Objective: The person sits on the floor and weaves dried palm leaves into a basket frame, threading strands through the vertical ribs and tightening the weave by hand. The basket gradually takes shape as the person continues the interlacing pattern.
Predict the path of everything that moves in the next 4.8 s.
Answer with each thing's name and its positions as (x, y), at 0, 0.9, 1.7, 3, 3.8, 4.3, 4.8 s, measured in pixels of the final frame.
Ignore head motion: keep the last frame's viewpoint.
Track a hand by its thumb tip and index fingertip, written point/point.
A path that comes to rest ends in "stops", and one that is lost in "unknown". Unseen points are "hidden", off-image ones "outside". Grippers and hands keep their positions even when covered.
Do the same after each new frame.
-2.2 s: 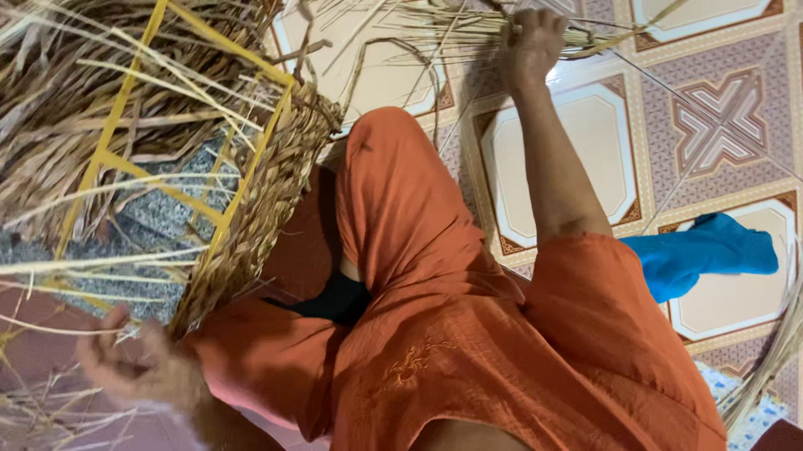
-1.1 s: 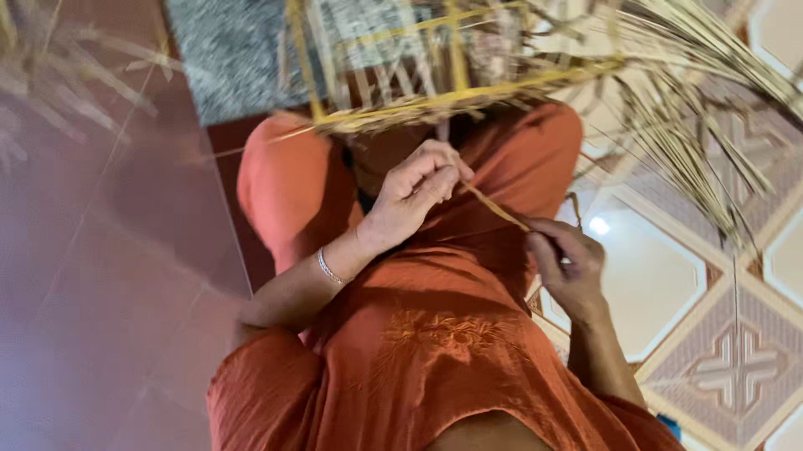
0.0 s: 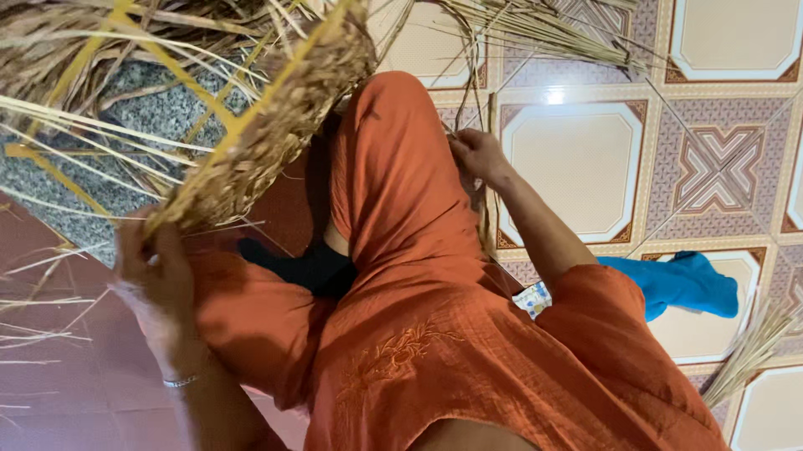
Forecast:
woven basket with yellow frame: (245, 125) (248, 101) (190, 103) (139, 88) (150, 81) (144, 77) (141, 78)
long dried palm leaf strand: (487, 188) hidden (457, 48) (284, 128) (293, 129) (297, 121) (291, 119)
left hand: (158, 222)/(158, 211) (210, 189)/(187, 179) (107, 213)/(110, 207) (127, 216)/(120, 203) (116, 216)/(127, 195) (109, 199)/(121, 192) (106, 198)/(126, 200)
right hand: (445, 132)/(444, 133) (502, 8)/outside outside (158, 199)/(98, 216) (177, 210)/(110, 206) (181, 202)/(105, 207) (153, 191)/(81, 196)

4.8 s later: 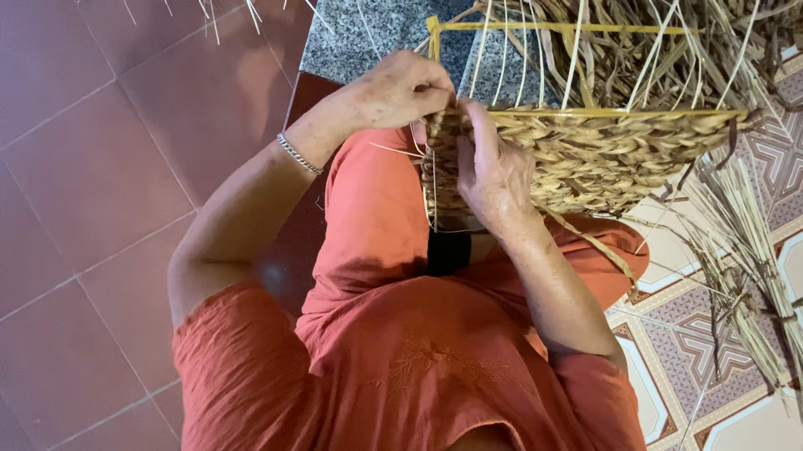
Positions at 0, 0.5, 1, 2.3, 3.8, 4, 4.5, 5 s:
woven basket with yellow frame: (582, 125) (588, 130) (587, 123) (586, 137) (595, 147) stops
long dried palm leaf strand: (592, 243) (596, 246) (600, 250) (571, 245) hidden (561, 339) (500, 255) (372, 253)
left hand: (442, 97)/(439, 108) (440, 75)/(444, 74) (423, 95)/(430, 107) (445, 130)/(463, 114) (443, 141)/(461, 114) (430, 149)/(454, 113) (446, 134)/(446, 115) (451, 116)/(460, 112)
right hand: (470, 138)/(470, 101) (466, 129)/(465, 106) (461, 135)/(457, 103) (434, 175)/(441, 176) unknown

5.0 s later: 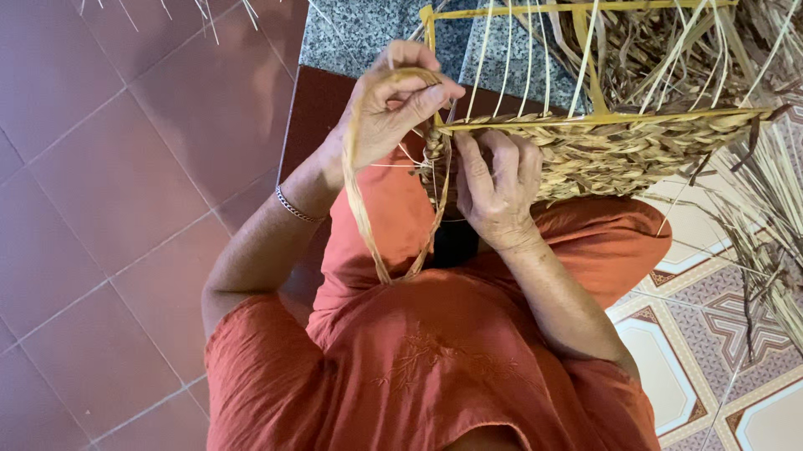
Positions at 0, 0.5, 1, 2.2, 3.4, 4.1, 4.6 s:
woven basket with yellow frame: (595, 121) (595, 121) (591, 120) (594, 112) (596, 107) stops
long dried palm leaf strand: (370, 244) (312, 173) (313, 167) (361, 194) (496, 238) (467, 192) (658, 208)
left hand: (442, 100)/(453, 95) (447, 101)/(449, 96) (452, 108)/(453, 99) (450, 108)/(456, 102) (433, 130)/(429, 110) (441, 121)/(448, 104) (440, 131)/(461, 103)
right hand: (471, 154)/(462, 130) (467, 151)/(461, 126) (463, 150)/(456, 123) (451, 120)/(467, 117) (512, 223)/(519, 205) (466, 203)/(474, 202) (744, 294)/(714, 292)

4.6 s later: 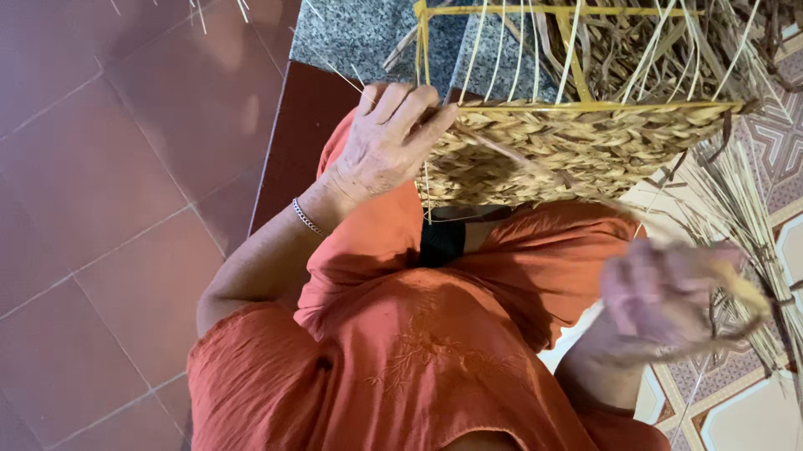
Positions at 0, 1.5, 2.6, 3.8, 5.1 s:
long dried palm leaf strand: (634, 215) (375, 233) (430, 199) (510, 250) (532, 228)
left hand: (432, 134)/(453, 108) (439, 108)/(440, 99) (437, 102)/(454, 94) (437, 117)/(435, 114) (450, 136)/(441, 130)
right hand: (710, 296)/(683, 294) (461, 157)/(460, 128) (456, 146)/(455, 127) (547, 346)/(548, 340) (596, 290)/(577, 281)

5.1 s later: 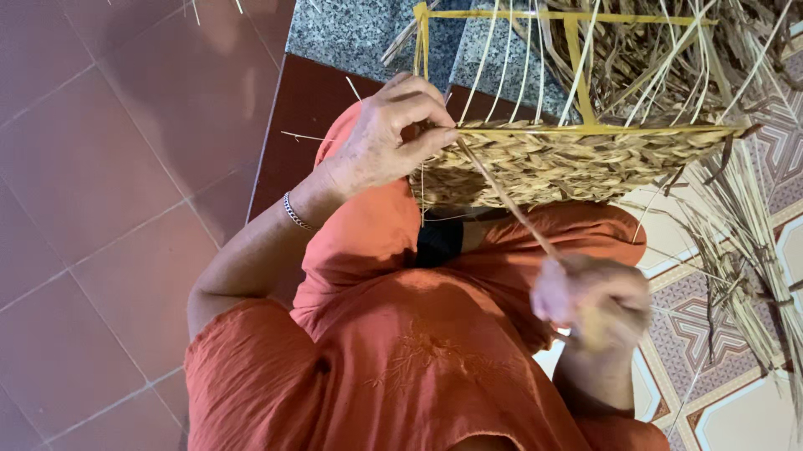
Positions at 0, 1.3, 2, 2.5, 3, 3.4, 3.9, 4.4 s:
long dried palm leaf strand: (533, 232) (517, 200) (524, 160) (547, 153) (512, 149) (499, 163) (463, 176) (493, 254)
left hand: (451, 137)/(442, 130) (477, 98)/(479, 96) (462, 130)/(468, 111) (462, 125)/(469, 113) (453, 118)/(463, 107) (459, 118)/(484, 81) (456, 135)/(457, 118) (450, 128)/(444, 121)
right hand: (597, 295)/(578, 287) (516, 170)/(494, 164) (467, 171)/(469, 141) (468, 161)/(471, 136) (461, 139)/(476, 140) (465, 144)/(476, 145) (473, 210)/(479, 204) (519, 351)/(527, 345)

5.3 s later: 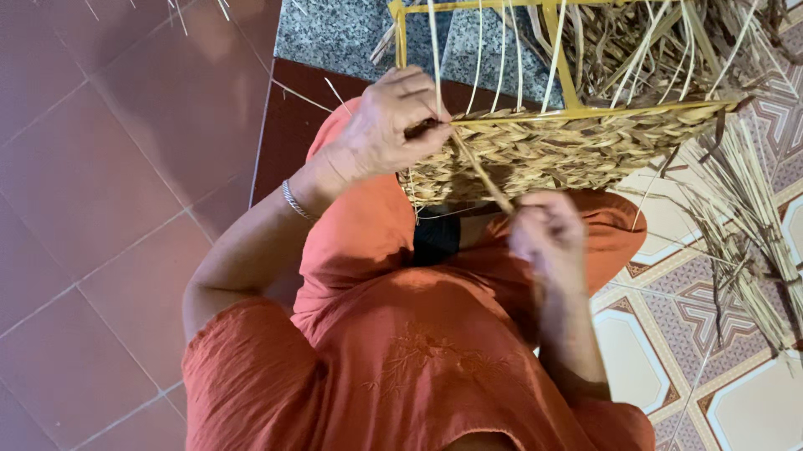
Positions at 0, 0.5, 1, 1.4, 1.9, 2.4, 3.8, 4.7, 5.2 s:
long dried palm leaf strand: (502, 200) (619, 233) (500, 229) (445, 213) (585, 174) (582, 157) (466, 150) (480, 161) (458, 180)
left hand: (445, 128)/(435, 125) (424, 120)/(435, 111) (447, 113)/(462, 65) (453, 108)/(464, 105) (451, 127)/(460, 111) (451, 125)/(451, 112) (455, 127)/(451, 99) (450, 146)/(445, 117) (452, 154)/(451, 139)
right hand: (522, 220)/(522, 213) outside (501, 193)/(491, 215) (473, 154)/(476, 149) (462, 156)/(464, 140) (458, 149)/(462, 138) (481, 212)/(484, 204) (476, 181)/(481, 174) (452, 200)/(459, 208)

